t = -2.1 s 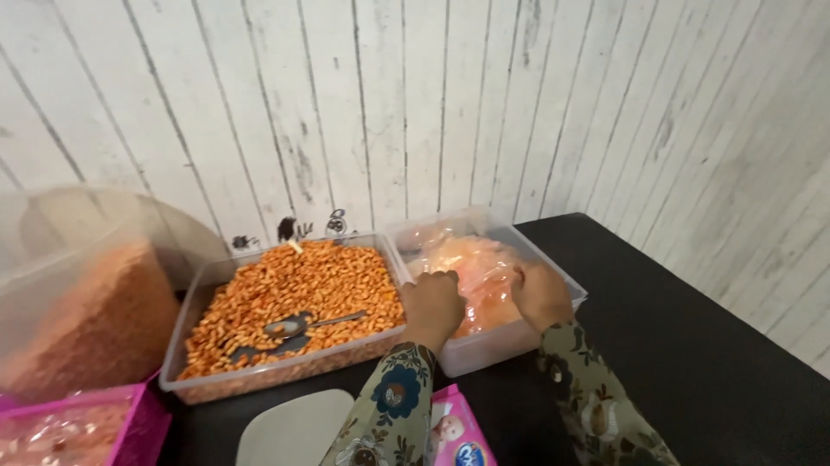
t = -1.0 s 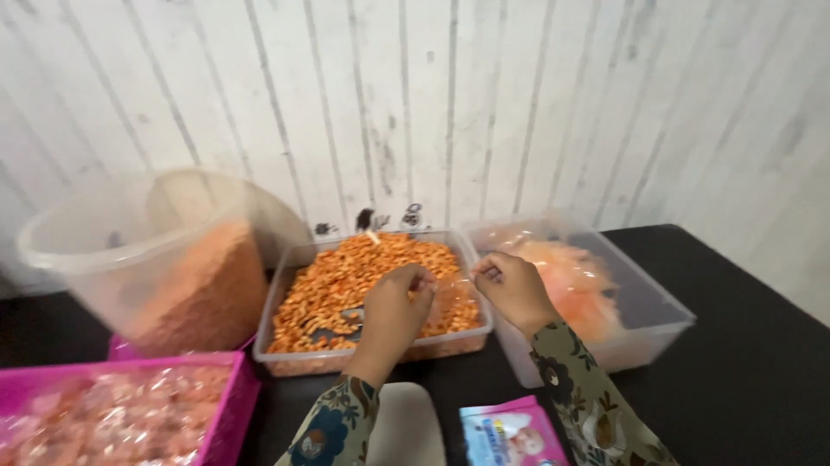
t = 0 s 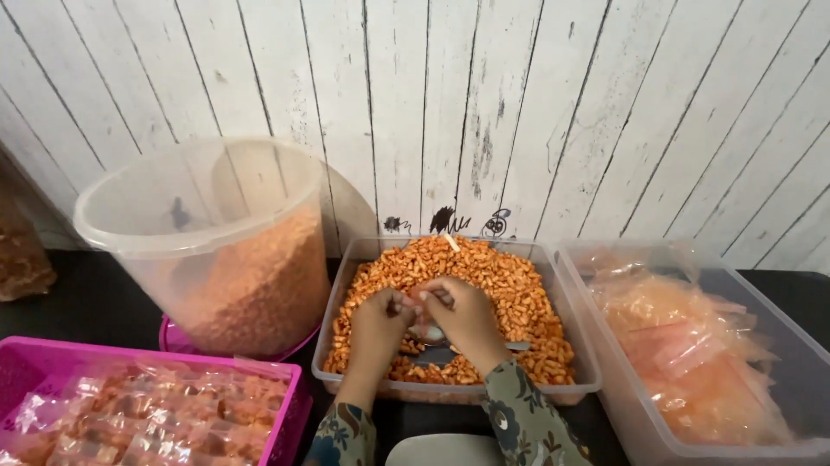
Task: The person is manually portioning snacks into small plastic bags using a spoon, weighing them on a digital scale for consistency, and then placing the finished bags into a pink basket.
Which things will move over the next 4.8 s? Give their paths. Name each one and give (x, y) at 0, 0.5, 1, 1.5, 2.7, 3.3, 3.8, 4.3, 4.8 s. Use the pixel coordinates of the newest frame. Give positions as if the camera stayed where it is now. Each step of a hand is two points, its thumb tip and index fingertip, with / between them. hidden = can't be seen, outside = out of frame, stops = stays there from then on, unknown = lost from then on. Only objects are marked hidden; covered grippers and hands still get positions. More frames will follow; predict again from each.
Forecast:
small clear plastic zip bag: (418, 315) (425, 327) (432, 329) (444, 318) (396, 293) (397, 296) (407, 313) (385, 302) (372, 295)
metal spoon: (456, 338) (456, 338) hidden hidden (445, 330) (457, 322) (453, 305) (422, 284) (438, 313)
left hand: (415, 312)/(414, 305) (425, 316)/(421, 317) (425, 326)/(421, 323) (445, 348)/(439, 294) (427, 304)/(386, 265) (423, 307)/(386, 268) (420, 342)/(404, 289) (402, 313)/(380, 281) (393, 300)/(363, 275)
right hand: (418, 299)/(417, 291) (419, 311)/(414, 304) (434, 321)/(437, 310) (453, 308)/(443, 295) (487, 331)/(476, 324) (496, 320)/(484, 316) (483, 306)/(478, 296) (461, 281)/(459, 279) (466, 312)/(463, 311)

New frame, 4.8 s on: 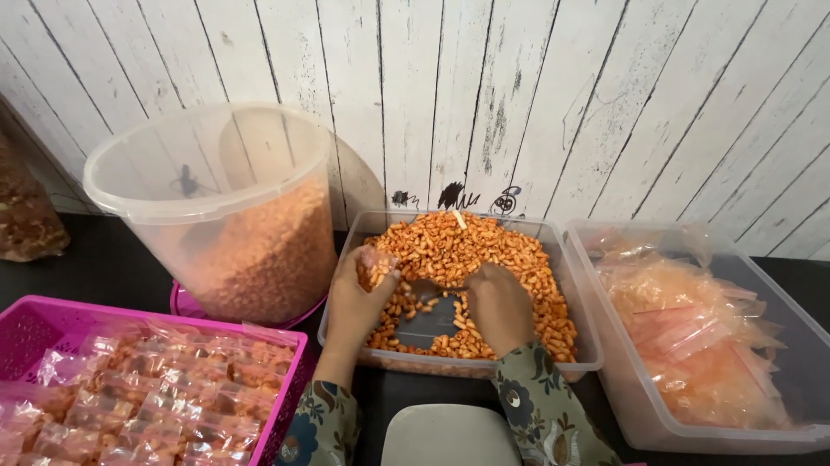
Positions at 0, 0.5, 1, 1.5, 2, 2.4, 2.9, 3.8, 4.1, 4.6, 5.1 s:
small clear plastic zip bag: (375, 269) (376, 271) (395, 279) (396, 284) (378, 269) (371, 268) (377, 269) (391, 276) (388, 274) (386, 273) (397, 282)
metal spoon: (441, 290) (441, 295) (441, 269) (422, 267) (445, 270) (427, 328) (462, 268) (459, 292) (440, 329) (463, 276) (469, 260)
left hand: (396, 275)/(366, 248) (400, 280)/(365, 242) (413, 298)/(389, 252) (416, 303)/(382, 250) (398, 283)/(370, 251) (394, 272)/(366, 247) (399, 281)/(370, 249) (409, 288)/(382, 254) (408, 287)/(380, 253) (401, 283)/(375, 253) (419, 292)/(388, 258)
right hand: (470, 290)/(467, 289) (472, 295)/(468, 296) (475, 278)/(474, 275) (458, 271)/(456, 266) (476, 283)/(480, 279) (454, 323)/(451, 320) (497, 285)/(493, 278) (493, 291)/(491, 291) (476, 316)/(469, 315) (497, 290)/(499, 282) (488, 278)/(497, 272)

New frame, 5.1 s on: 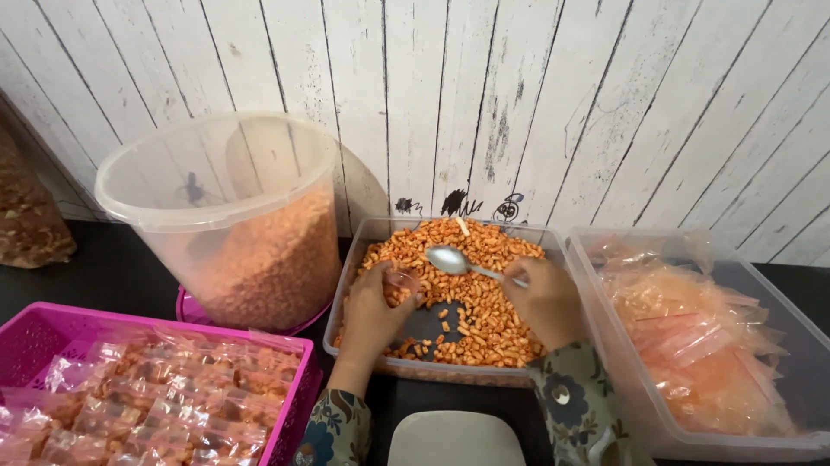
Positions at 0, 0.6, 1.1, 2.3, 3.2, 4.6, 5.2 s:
small clear plastic zip bag: (401, 289) (411, 294) (466, 303) outside outside outside (444, 429)
metal spoon: (472, 267) (477, 320) stops
left hand: (422, 299)/(392, 265) (432, 284)/(400, 268) (462, 284)/(449, 270) (425, 451)/(419, 440) (382, 462)/(375, 452) outside (435, 393)/(433, 383)
right hand: (491, 285)/(500, 279) (462, 300)/(464, 290) (470, 309)/(467, 275) (489, 441)/(487, 428) (553, 442)/(536, 435) (484, 453)/(493, 446) (461, 403)/(459, 385)

